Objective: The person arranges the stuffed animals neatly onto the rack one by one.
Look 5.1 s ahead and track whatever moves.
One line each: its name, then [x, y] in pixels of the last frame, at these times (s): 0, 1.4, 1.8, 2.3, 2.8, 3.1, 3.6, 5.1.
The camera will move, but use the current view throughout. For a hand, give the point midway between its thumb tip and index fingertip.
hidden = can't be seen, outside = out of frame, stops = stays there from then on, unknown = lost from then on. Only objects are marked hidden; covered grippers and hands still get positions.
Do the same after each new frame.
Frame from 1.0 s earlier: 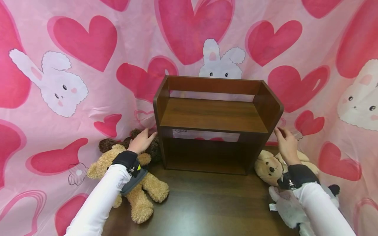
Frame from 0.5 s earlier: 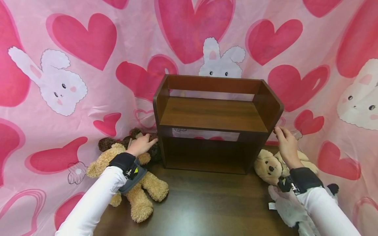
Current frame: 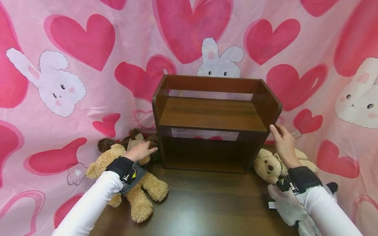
left hand: [152, 146] [152, 165] [144, 166] [137, 165] [131, 165] [129, 167] [125, 175] [113, 187]
right hand: [275, 124] [268, 120] stops

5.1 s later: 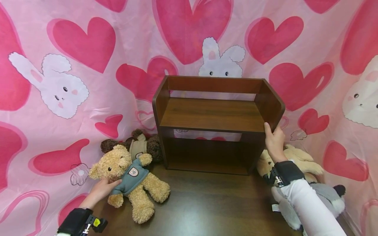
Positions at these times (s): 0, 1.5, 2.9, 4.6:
left hand: [115, 187] [119, 182] stops

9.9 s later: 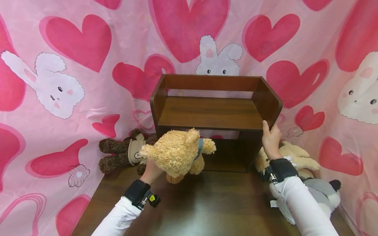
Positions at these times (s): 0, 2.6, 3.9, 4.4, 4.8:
tan teddy bear in a blue shirt: [180, 156] [187, 150] hidden hidden [186, 142]
left hand: [174, 149] [180, 144] unknown

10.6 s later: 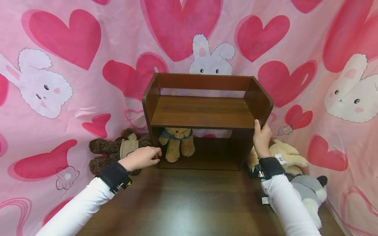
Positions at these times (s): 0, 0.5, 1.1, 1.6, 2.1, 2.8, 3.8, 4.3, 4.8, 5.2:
left hand: [159, 161] [151, 157] [144, 150] [142, 148] [140, 144] [139, 144] [136, 148] [137, 150] [136, 151] [135, 154]

